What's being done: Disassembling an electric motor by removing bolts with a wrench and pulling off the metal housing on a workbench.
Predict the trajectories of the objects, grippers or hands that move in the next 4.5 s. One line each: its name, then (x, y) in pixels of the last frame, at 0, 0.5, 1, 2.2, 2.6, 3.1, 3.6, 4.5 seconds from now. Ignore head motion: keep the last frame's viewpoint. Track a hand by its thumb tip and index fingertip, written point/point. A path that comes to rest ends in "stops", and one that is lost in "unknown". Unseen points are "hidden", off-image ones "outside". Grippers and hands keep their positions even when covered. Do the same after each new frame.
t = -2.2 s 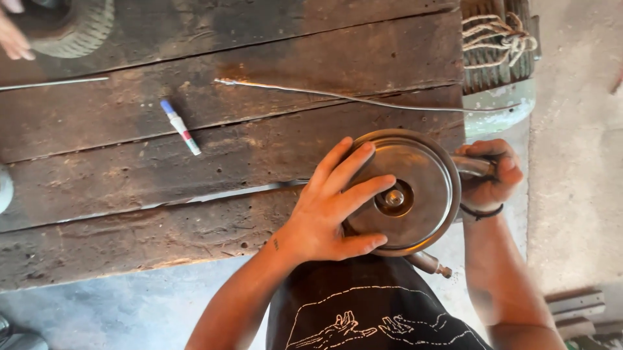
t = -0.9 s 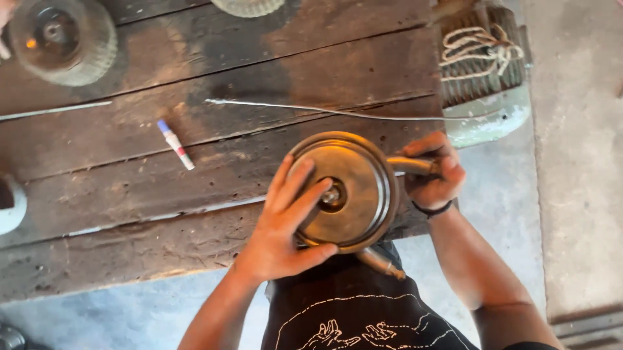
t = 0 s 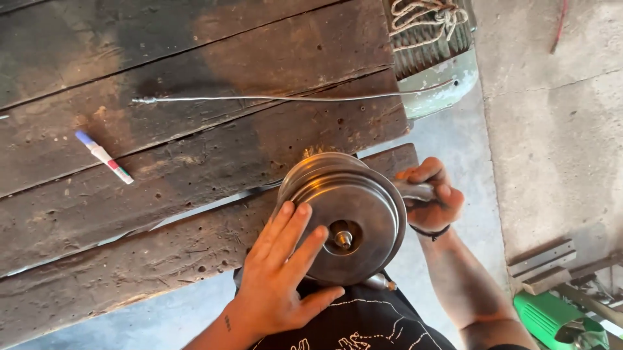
electric motor with steel pump housing: (341, 212) (352, 202) (363, 200) (369, 202) (366, 197) (364, 192) (371, 178) (304, 191)
left hand: (345, 287)/(323, 228) (360, 273)/(348, 223) (371, 283)/(361, 207) (362, 269)/(363, 217) (360, 251)/(364, 212) (360, 241)/(367, 216) (401, 208)/(378, 156) (321, 218)/(273, 157)
right hand: (440, 188)/(417, 183) (449, 189)/(427, 180) (456, 187)/(434, 176) (457, 202)/(436, 186) (458, 199)/(437, 182) (460, 195)/(434, 179) (459, 193)/(439, 176) (409, 195)/(372, 173)

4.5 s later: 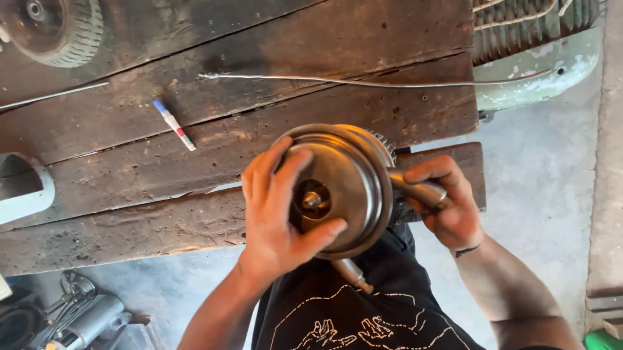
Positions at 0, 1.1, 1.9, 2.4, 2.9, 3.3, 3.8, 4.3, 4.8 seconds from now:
electric motor with steel pump housing: (333, 192) (257, 195) (265, 183) (260, 186) (254, 192) (243, 189) (242, 190) (260, 184) (291, 175)
small steel wrench: hidden hidden (200, 189) (220, 176) (240, 163) (223, 178) (259, 149) (376, 136) (365, 127)
left hand: (344, 223)/(305, 154) (177, 199)/(193, 160) (227, 170)/(218, 166) (218, 167)/(216, 172) (222, 171)/(218, 171) (210, 186)/(208, 169) (204, 194)/(198, 171) (177, 191)/(192, 165) (218, 184)/(231, 203)
right hand: (447, 215)/(414, 180) (193, 199)/(185, 176) (204, 120)/(216, 146) (229, 247)/(257, 247) (260, 99)/(268, 134) (259, 144)/(262, 164) (295, 124)/(303, 146) (362, 136)/(371, 133) (352, 127)/(355, 123)

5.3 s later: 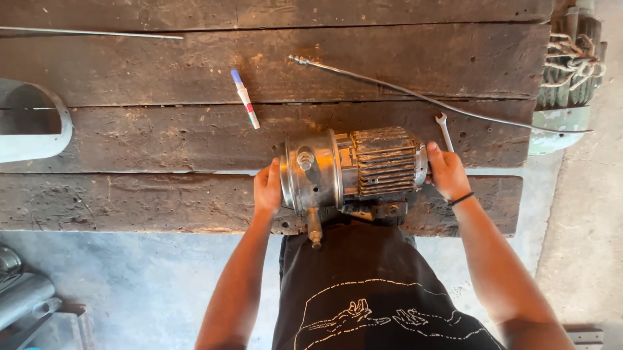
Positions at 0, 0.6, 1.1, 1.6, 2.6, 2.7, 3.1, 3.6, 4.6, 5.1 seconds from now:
electric motor with steel pump housing: (351, 170) (350, 170) (370, 174) (396, 160) (494, 203) (497, 207) (510, 201) (502, 188) (507, 192) (494, 197)
left hand: (276, 162)/(278, 186) (275, 161)/(278, 188) (300, 160)/(289, 191) (371, 117)/(346, 139) (508, 202)/(476, 188) (501, 203)/(479, 175) (522, 191)/(519, 149) (539, 178)/(539, 151) (541, 180)/(538, 170) (520, 157)/(518, 137)
right hand: (434, 144)/(429, 171) (438, 147)/(433, 166) (433, 159)/(440, 136) (434, 195)/(448, 173) (573, 237)/(537, 218) (576, 240)/(542, 214) (528, 219)/(532, 151) (526, 254)/(552, 176) (519, 274)/(559, 200) (554, 231)/(478, 242)

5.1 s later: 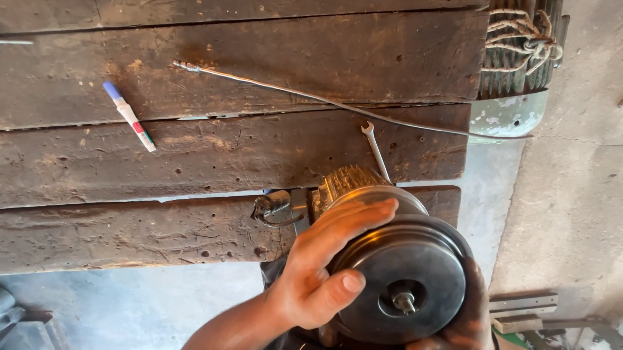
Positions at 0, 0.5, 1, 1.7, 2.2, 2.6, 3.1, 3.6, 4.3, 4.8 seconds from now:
left hand: (353, 277)/(387, 212) (373, 244)/(391, 209) (368, 236)/(385, 210) (357, 241)/(375, 213) (355, 242)/(373, 213) (354, 243)/(370, 213) (354, 243)/(371, 213) (360, 263)/(380, 227) (362, 267)/(385, 228) (354, 280)/(377, 219)
right hand: (472, 270)/(394, 280) (420, 345)/(476, 261) (417, 337)/(468, 236) (419, 332)/(465, 236) (420, 330)/(464, 236) (423, 329)/(464, 238) (423, 328)/(463, 238) (429, 336)/(465, 249) (437, 339)/(468, 250) (426, 340)/(468, 257)

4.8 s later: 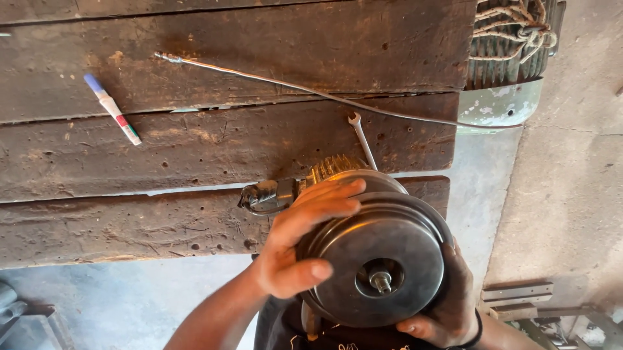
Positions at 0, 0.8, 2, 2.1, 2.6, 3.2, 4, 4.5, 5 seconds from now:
electric motor with steel pump housing: (372, 241) (371, 234) (345, 268) (337, 275) (265, 247) (273, 236) (232, 219) (226, 197) (225, 196)
left hand: (329, 266)/(353, 205) (292, 198)/(314, 172) (269, 271)/(325, 249) (278, 282)/(334, 272) (222, 237)/(280, 226) (196, 225)/(229, 201) (143, 249)/(194, 218) (117, 216)/(128, 213) (155, 161)/(155, 149)
right hand: (409, 326)/(449, 244) (421, 201)/(406, 176) (381, 237)/(409, 205) (372, 245)/(403, 218) (326, 257)/(331, 232) (311, 169)/(310, 166) (177, 196)/(188, 170) (275, 132)/(283, 115) (350, 145)/(366, 138)

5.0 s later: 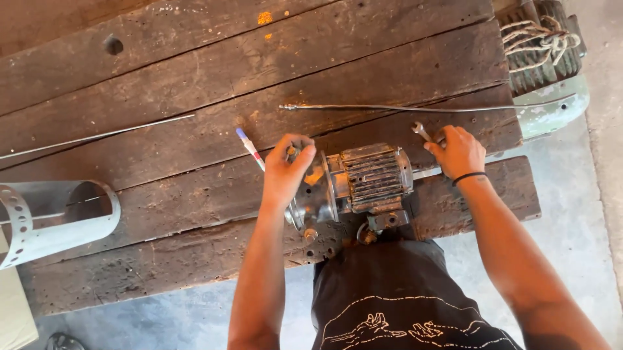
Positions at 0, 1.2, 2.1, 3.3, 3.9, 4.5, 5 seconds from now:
electric motor with steel pump housing: (348, 187) (346, 187) (346, 196) (356, 202) stops
small steel wrench: (431, 141) hidden (340, 145) (347, 155) hidden hidden hidden
left hand: (314, 150)/(311, 145) (312, 142)/(309, 156) (314, 154)/(309, 175) (318, 184)/(310, 202) (319, 182)/(298, 201) (318, 197)/(295, 213) (316, 199)/(294, 213)
right hand: (429, 146)/(441, 139) (375, 108)/(360, 135) (326, 134)/(335, 147) (347, 142)/(349, 153) (343, 160)/(344, 168) (287, 133)/(301, 147) (284, 139)/(298, 149)

